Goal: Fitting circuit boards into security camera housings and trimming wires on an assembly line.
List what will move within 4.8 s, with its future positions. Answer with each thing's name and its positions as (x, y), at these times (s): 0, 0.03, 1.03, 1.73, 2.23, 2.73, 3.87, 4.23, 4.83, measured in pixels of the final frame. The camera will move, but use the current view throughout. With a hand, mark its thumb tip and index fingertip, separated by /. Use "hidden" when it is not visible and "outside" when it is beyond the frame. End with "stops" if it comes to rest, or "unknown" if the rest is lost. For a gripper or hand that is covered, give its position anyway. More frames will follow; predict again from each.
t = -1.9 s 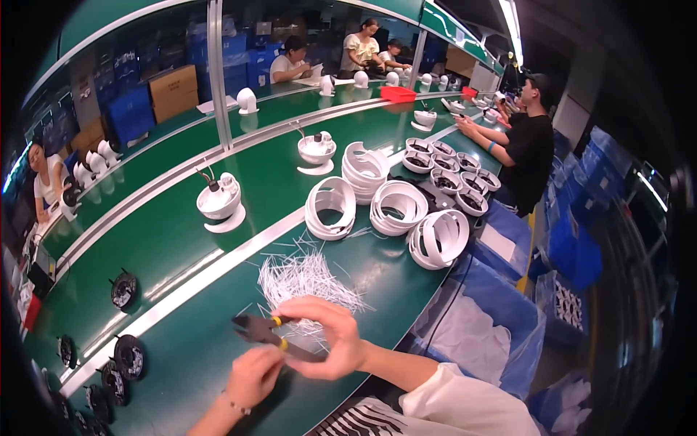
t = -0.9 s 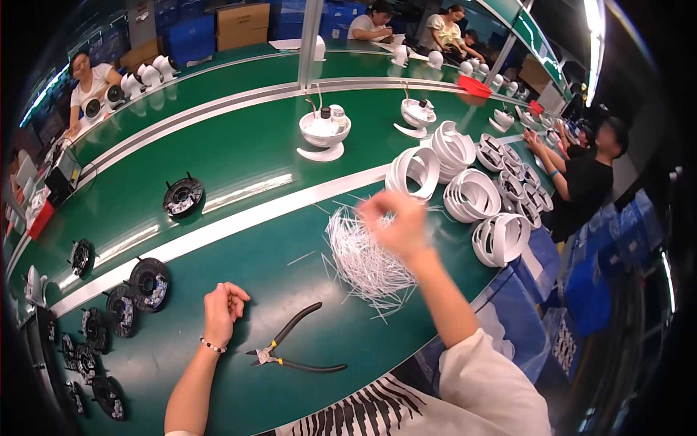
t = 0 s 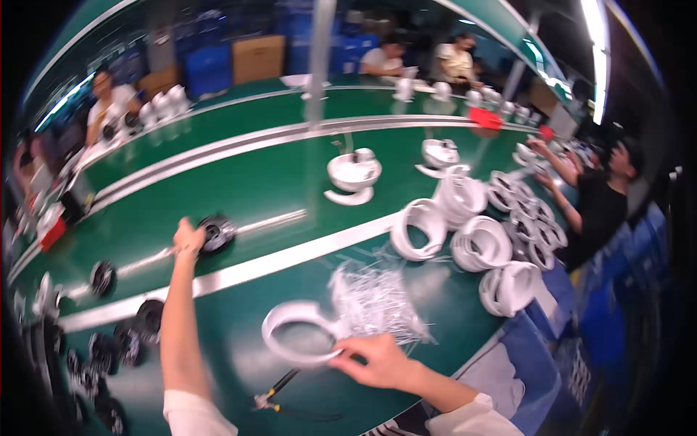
white plastic housing ring: (302, 332) (303, 341) (261, 348) (243, 349) (241, 312) (223, 346) (220, 341) stops
black disc with circuit board: (215, 234) (217, 234) (198, 309) (178, 312) (200, 336) (189, 357) (198, 346) stops
left hand: (205, 225)/(193, 216) (202, 230)/(191, 221) (215, 301)/(207, 294) (210, 304)/(196, 288) (225, 345)/(242, 305) (198, 311)/(230, 304) (200, 308)/(236, 301) (199, 306)/(238, 303) (200, 308)/(242, 307)
right hand: (343, 359)/(345, 346) (332, 373)/(337, 356) (277, 361)/(271, 311) (257, 374)/(246, 304) (246, 343)/(264, 265) (252, 381)/(219, 303) (250, 375)/(226, 300) stops

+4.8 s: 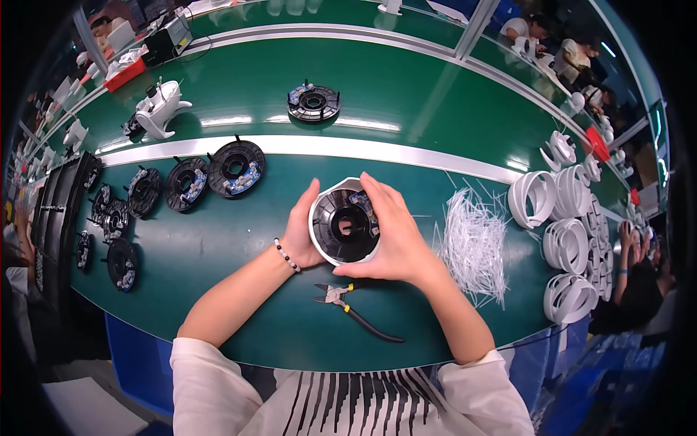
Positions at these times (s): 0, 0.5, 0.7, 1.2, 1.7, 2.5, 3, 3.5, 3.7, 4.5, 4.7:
white plastic housing ring: (344, 225) (362, 225) (382, 234) (394, 249) (317, 76) (374, 86) stops
black disc with circuit board: (345, 226) (365, 228) (379, 240) (391, 251) (318, 75) (373, 87) stops
black disc with circuit board: (314, 104) (314, 104) (314, 104) (314, 104) (314, 104) (394, 116) (375, 157) (327, 194) (325, 190) (314, 171) (314, 172)
white plastic housing ring: (531, 199) (531, 199) (531, 199) (531, 199) (531, 199) (531, 199) (531, 199) (529, 200) (536, 206) (373, 226) (373, 226)
left hand: (314, 176)/(365, 190) (311, 194)/(348, 190) (308, 184)/(354, 193) (326, 186)/(364, 204) (288, 78)/(277, 82) (405, 116)/(391, 92) (361, 154)/(356, 139) (311, 193)/(307, 181) (311, 191)/(307, 179) (302, 181)/(287, 161) (303, 181)/(298, 162)
right hand: (345, 270)/(362, 178) (330, 260)/(356, 190) (340, 273)/(351, 215) (395, 262)/(403, 246) (357, 314)/(360, 272) (348, 316)/(344, 276) (484, 238)/(492, 231) (528, 164)/(535, 168) (538, 167)/(544, 172) (427, 219)/(421, 194) (376, 271)/(368, 193)

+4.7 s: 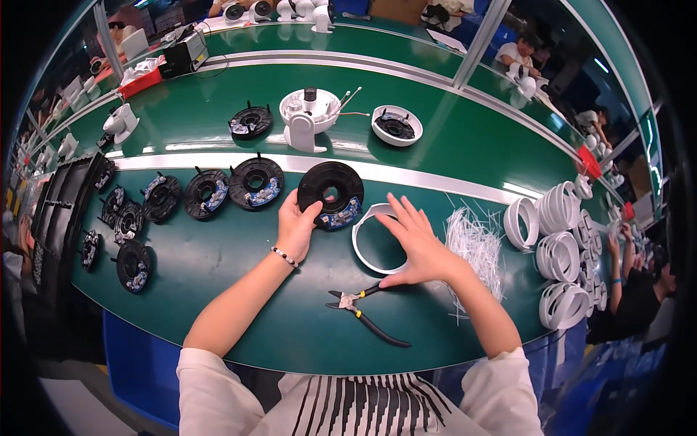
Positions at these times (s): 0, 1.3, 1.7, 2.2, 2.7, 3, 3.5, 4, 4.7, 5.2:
black disc with circuit board: (330, 195) (354, 223) (349, 224) (332, 227) (323, 225) (321, 225) (324, 243) (326, 216) (324, 230) (318, 221)
white plastic housing ring: (383, 238) (371, 203) (343, 225) (337, 227) (340, 221) (333, 226) (328, 243) (330, 217) (325, 230) (318, 220)
left hand: (321, 203)/(316, 185) (312, 203)/(338, 201) (294, 190)/(349, 199) (305, 197)/(343, 200) (308, 194)/(340, 203) (306, 194)/(338, 199) (312, 196)/(347, 215) (283, 182)/(341, 193) (304, 198)/(340, 204) (296, 198)/(332, 200)
right hand: (386, 285)/(380, 215) (354, 230)/(386, 176) (330, 267)/(360, 186) (329, 273)/(355, 189) (342, 268)/(360, 184) (337, 275)/(350, 192) (344, 295)/(333, 206) (325, 260)/(354, 184) (337, 278)/(331, 200) (319, 268)/(341, 192)

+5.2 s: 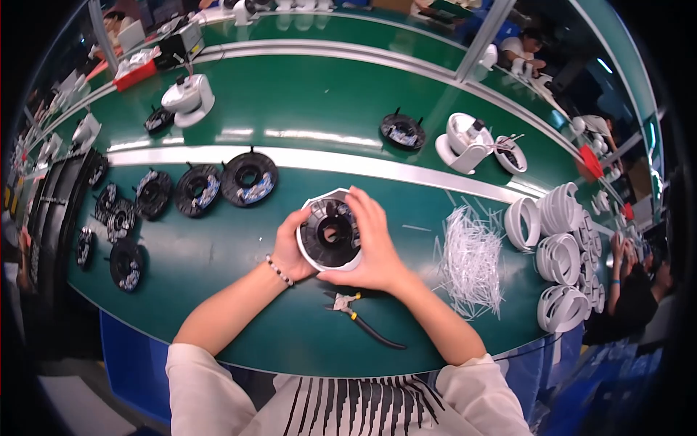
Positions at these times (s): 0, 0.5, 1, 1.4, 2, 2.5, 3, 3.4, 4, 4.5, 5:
black and yellow cutting pliers: (355, 310) (355, 310) (355, 310) (355, 310) (355, 310) (355, 310) (355, 310) (355, 310) (412, 281) (459, 253) (503, 194)
black disc with circuit board: (330, 232) (358, 245) (466, 210) (374, 117) (517, 145) stops
white plastic housing ring: (330, 231) (352, 236) (442, 203) (368, 117) (509, 151) stops
black disc with circuit board: (402, 131) (402, 131) (402, 131) (402, 131) (429, 139) (453, 145) (459, 143) (318, 242) stops
white camera body with wires: (467, 141) (467, 141) (467, 141) (467, 141) (467, 141) (467, 141) (467, 141) (467, 141) (508, 156) (443, 85) (410, 116)
left hand: (304, 202)/(341, 203) (307, 200)/(344, 204) (350, 162)/(373, 170) (299, 101)/(302, 105) (438, 132)/(426, 114) (470, 118)/(464, 101) (462, 157)/(456, 133) (458, 174)/(448, 151) (525, 161)/(526, 160) (463, 99)/(465, 64) (396, 152)/(399, 89)
right hand: (328, 273)/(351, 196) (345, 276)/(353, 222) (449, 270)/(472, 237) (507, 243)/(515, 236) (509, 242)/(513, 241) (382, 352)/(379, 300) (372, 339)/(364, 296) (373, 342)/(365, 296) (387, 299)/(382, 276) (450, 272)/(467, 241) (481, 218)/(503, 190)

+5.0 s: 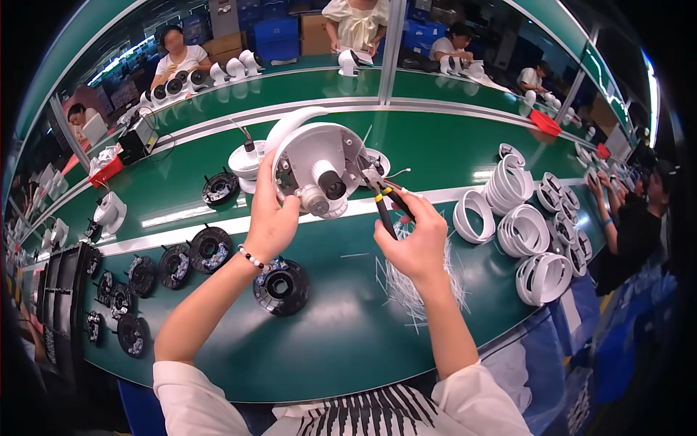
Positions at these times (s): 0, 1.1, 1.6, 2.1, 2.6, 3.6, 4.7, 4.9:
black and yellow cutting pliers: (383, 194) (411, 223) (396, 244) (391, 252) (428, 217) (404, 191) (419, 198) (421, 198)
white camera body with wires: (318, 166) (374, 185) (361, 144) (460, 148) stops
white camera body with wires: (249, 162) (249, 162) (249, 162) (310, 149) (355, 148) (375, 197) (396, 201) (395, 202)
left hand: (293, 198)/(282, 151) (323, 194)/(314, 153) (351, 161)/(342, 152) (310, 153)/(313, 158) (330, 181)/(324, 155) (342, 222)/(338, 186) (355, 220)/(351, 189) (356, 222)/(352, 188)
right hand: (383, 223)/(396, 191) (399, 237)/(404, 221) (390, 269)/(395, 239) (389, 275)/(394, 241) (421, 241)/(437, 208) (419, 214)/(421, 179) (426, 222)/(430, 194) (426, 224)/(429, 192)

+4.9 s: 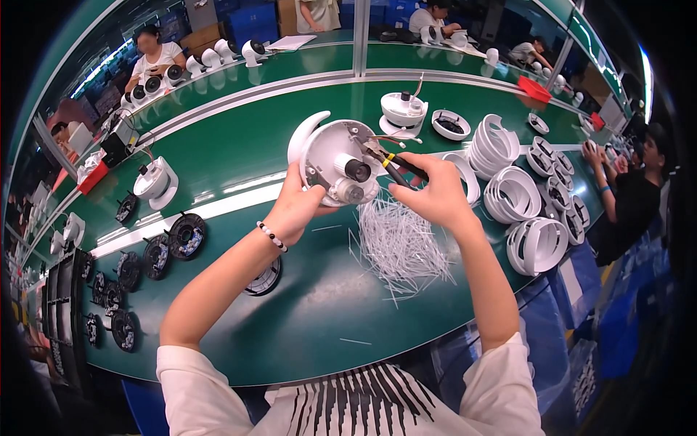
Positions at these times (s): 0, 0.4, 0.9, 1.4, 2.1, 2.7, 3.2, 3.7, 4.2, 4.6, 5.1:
black and yellow cutting pliers: (389, 161) (389, 164) (397, 177) (426, 189) (430, 197) (415, 215) (417, 222) (419, 228) (324, 189) (319, 194) (340, 190)
white camera body with wires: (337, 161) (333, 165) (336, 141) (287, 122) (278, 118) stops
black disc with circuit board: (225, 156) (225, 156) (225, 156) (225, 156) (363, 131) (170, 301) stops
white camera body with wires: (156, 182) (156, 182) (156, 182) (156, 182) (156, 182) (156, 182) (201, 159) (218, 146) (219, 197) (232, 215) (255, 207)
left hand: (324, 192)/(319, 158) (325, 192)/(320, 163) (332, 165)/(319, 145) (282, 130)/(288, 130) (369, 138)/(368, 136) (170, 289)/(173, 290) (219, 149)/(226, 166) (236, 131)/(230, 123) (248, 224)/(240, 191) (256, 239)/(249, 199) (269, 230)/(263, 188)
right hand: (398, 189)/(400, 156) (397, 188)/(401, 157) (394, 197)/(398, 181) (420, 207)/(433, 183) (427, 215)/(433, 184) (401, 224)/(411, 194) (392, 219)/(399, 192) (411, 231)/(406, 195) (347, 214)/(339, 167) (336, 218)/(335, 175) (353, 213)/(353, 176)

